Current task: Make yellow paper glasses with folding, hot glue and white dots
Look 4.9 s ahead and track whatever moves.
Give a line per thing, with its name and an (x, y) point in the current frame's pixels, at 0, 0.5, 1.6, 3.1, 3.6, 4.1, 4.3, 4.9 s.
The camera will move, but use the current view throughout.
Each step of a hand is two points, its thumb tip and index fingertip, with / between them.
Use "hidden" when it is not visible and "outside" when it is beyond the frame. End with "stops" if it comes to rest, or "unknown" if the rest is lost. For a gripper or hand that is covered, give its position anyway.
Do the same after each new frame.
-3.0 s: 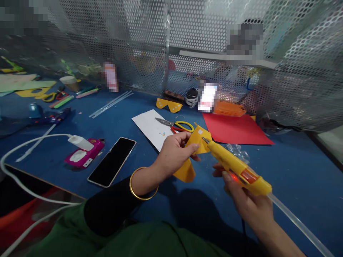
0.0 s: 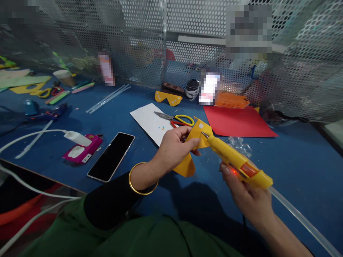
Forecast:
yellow paper glasses cutout: (193, 140) (193, 140) (193, 140) (193, 140) (194, 141) (189, 138) (188, 137) (153, 114)
yellow hot glue gun: (238, 163) (239, 163) (239, 164) (241, 165) (265, 157) (257, 140) (236, 142) (234, 146)
left hand: (203, 140)/(202, 138) (203, 140)/(202, 138) (203, 140)/(202, 137) (203, 140)/(202, 137) (203, 141)/(203, 138) (198, 134)/(197, 132) (196, 133)/(196, 131) (159, 108)/(158, 105)
right hand: (222, 166)/(224, 172) (222, 165)/(224, 173) (222, 166)/(224, 174) (223, 169)/(222, 171) (245, 155)/(235, 158) (240, 143)/(245, 149) (236, 146)/(241, 144) (226, 139)/(224, 136)

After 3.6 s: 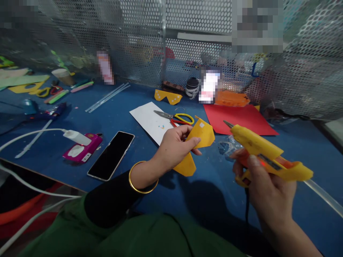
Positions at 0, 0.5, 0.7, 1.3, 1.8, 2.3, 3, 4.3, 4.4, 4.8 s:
yellow paper glasses cutout: (194, 140) (189, 137) (187, 136) (153, 113) (129, 103) (130, 103) (131, 104) (184, 138) stops
yellow hot glue gun: (265, 156) (258, 138) (236, 140) (234, 144) (242, 144) stops
left hand: (203, 140)/(203, 136) (198, 132)/(197, 130) (196, 131)/(196, 129) (158, 106)/(158, 103) (130, 94)/(128, 92) (129, 93)/(129, 92) (131, 95)/(130, 94) (188, 136)/(183, 133) (189, 136)/(188, 135) (193, 135)/(190, 136)
right hand: (246, 153)/(235, 156) (240, 142)/(245, 147) (236, 144)/(241, 143) (226, 137)/(224, 134) (170, 125)/(165, 127) (154, 127)/(156, 122) (157, 119)/(159, 120) (197, 127)/(198, 128) (196, 128)/(197, 129) (191, 132)/(191, 133)

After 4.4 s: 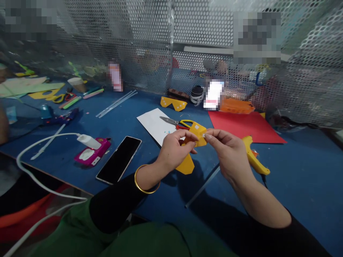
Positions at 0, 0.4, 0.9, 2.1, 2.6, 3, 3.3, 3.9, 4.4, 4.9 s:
left hand: (197, 142)/(196, 141) (200, 141)/(198, 143) (201, 141)/(199, 143) (199, 143)/(193, 133) (201, 141)/(199, 141) stops
right hand: (204, 135)/(204, 136) (199, 138)/(198, 139) (203, 137)/(203, 139) (207, 134)/(206, 139) (205, 136)/(204, 139) (205, 136)/(203, 139) (205, 136)/(204, 139) (205, 137)/(204, 139) (203, 137)/(204, 139) (208, 133)/(212, 131)

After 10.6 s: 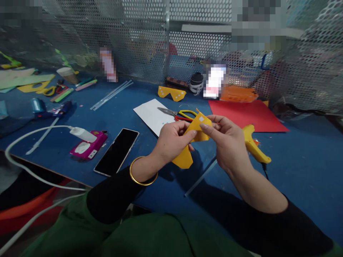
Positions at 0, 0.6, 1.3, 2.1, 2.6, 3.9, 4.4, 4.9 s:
yellow paper glasses cutout: (192, 136) (195, 142) (195, 140) (192, 134) (189, 130) (191, 131) stops
yellow hot glue gun: (252, 143) (252, 143) (252, 143) (252, 143) (246, 137) (259, 148) (241, 161) (242, 160)
small white paper dot: hidden (206, 133) (204, 128) (203, 123) (199, 119) (201, 120) (203, 122) (203, 122)
right hand: (200, 122)/(206, 119) (204, 122)/(210, 117) (203, 122)/(203, 119) (210, 116)/(210, 114) (245, 144)/(251, 139) (239, 152)/(234, 148) (224, 163)/(220, 162) (225, 163)/(222, 162)

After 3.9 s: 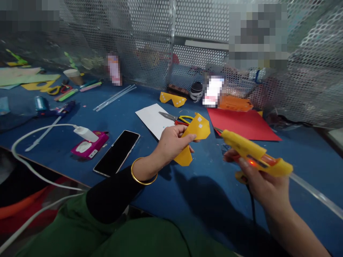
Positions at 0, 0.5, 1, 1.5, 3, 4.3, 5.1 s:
yellow hot glue gun: (253, 153) (236, 165) stops
right hand: (235, 157)/(231, 153) (221, 167)/(218, 165) (222, 166)/(219, 165) (221, 166)/(220, 168) (222, 167)/(222, 169) (222, 167)/(223, 171) (222, 166)/(224, 172)

